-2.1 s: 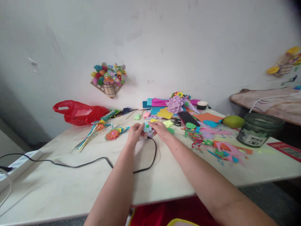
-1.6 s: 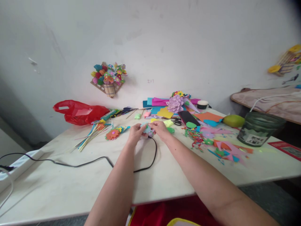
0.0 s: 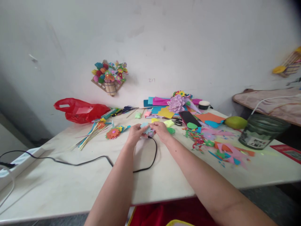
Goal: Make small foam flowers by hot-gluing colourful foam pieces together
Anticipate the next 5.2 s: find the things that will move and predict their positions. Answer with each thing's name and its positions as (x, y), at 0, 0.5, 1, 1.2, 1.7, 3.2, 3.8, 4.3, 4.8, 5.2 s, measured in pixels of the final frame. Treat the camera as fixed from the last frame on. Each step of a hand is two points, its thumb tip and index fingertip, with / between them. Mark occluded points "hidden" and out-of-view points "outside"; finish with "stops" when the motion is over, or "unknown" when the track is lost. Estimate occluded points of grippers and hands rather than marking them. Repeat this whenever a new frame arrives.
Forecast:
light blue foam flower with green centre: (146, 127) (146, 126) (143, 124) (137, 121) hidden (114, 132) stops
left hand: (148, 126)/(146, 129) (143, 124)/(144, 129) (139, 123)/(139, 126) (135, 122)/(134, 125) unknown
right hand: (149, 124)/(150, 128) (149, 123)/(150, 127) (151, 121)/(150, 125) (152, 122)/(151, 126) (151, 126)/(150, 130) (158, 126)/(155, 125) (172, 120)/(170, 122) (166, 127)/(163, 122) (162, 131)/(156, 126) (162, 128)/(158, 126)

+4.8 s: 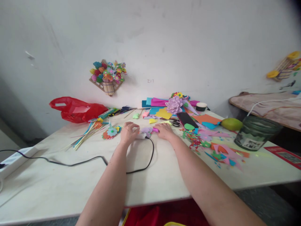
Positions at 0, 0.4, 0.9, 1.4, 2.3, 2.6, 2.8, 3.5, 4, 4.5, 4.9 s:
bright pink foam piece: (155, 130) (155, 129) (155, 122) (147, 129) (143, 129) (141, 126) stops
left hand: (138, 128)/(139, 127) (139, 128)/(139, 127) (142, 127)/(142, 124) (144, 125)/(144, 127) (148, 132)/(147, 124) (144, 127)/(143, 123) (143, 127)/(143, 124) stops
right hand: (159, 132)/(153, 127) (159, 129)/(155, 127) (157, 122)/(156, 119) (149, 128)/(145, 121) (147, 125)/(147, 125) (150, 123)/(147, 123) (150, 125)/(146, 123) (149, 127)/(146, 123) (150, 128)/(149, 123) (148, 128)/(149, 125) (147, 127)/(148, 125)

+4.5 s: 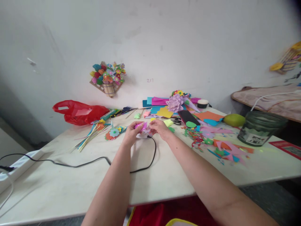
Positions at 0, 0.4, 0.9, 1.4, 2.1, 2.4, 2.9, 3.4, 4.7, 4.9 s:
right hand: (149, 127)/(150, 124) (149, 127)/(149, 125) (148, 128)/(147, 126) (148, 129)/(145, 123) (147, 128)/(146, 124) (147, 128)/(147, 126) (148, 128)/(147, 126) (148, 128)/(146, 127) (151, 126)/(150, 125) (155, 123)/(155, 122)

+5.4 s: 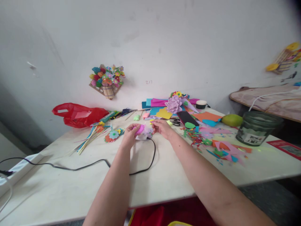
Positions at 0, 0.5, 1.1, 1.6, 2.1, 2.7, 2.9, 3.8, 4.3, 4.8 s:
bright pink foam piece: (141, 129) (141, 129) (143, 130) (145, 129) (159, 124) hidden hidden hidden hidden hidden
left hand: (140, 126)/(140, 126) (140, 126)/(140, 126) (142, 127)/(141, 124) (143, 127)/(142, 123) (144, 127)/(142, 122) (146, 127)/(146, 130) (146, 127)/(145, 131) (142, 124)/(148, 128) (139, 121)/(148, 127) (139, 123)/(151, 127)
right hand: (153, 123)/(152, 123) (155, 121)/(155, 123) (149, 125)/(149, 128) (150, 123)/(153, 127) (164, 118)/(165, 122) (145, 127)/(144, 125) (146, 127)/(144, 127) (147, 123)/(146, 120) (146, 124)/(145, 122) (149, 122)/(148, 125)

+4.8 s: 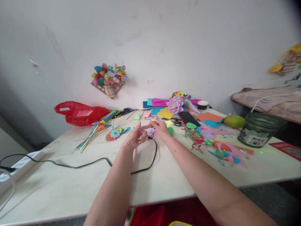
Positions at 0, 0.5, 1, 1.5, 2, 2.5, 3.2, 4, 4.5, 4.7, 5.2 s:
left hand: (141, 122)/(152, 126) (138, 122)/(147, 124) (139, 123)/(144, 124) (136, 124)/(139, 122) stops
right hand: (150, 122)/(149, 125) (152, 121)/(153, 125) (153, 121)/(154, 124) (155, 120)/(155, 123) (153, 124)/(155, 124) (154, 123)/(155, 124) (156, 119)/(156, 125) (155, 122)/(154, 124) (155, 122)/(154, 126) stops

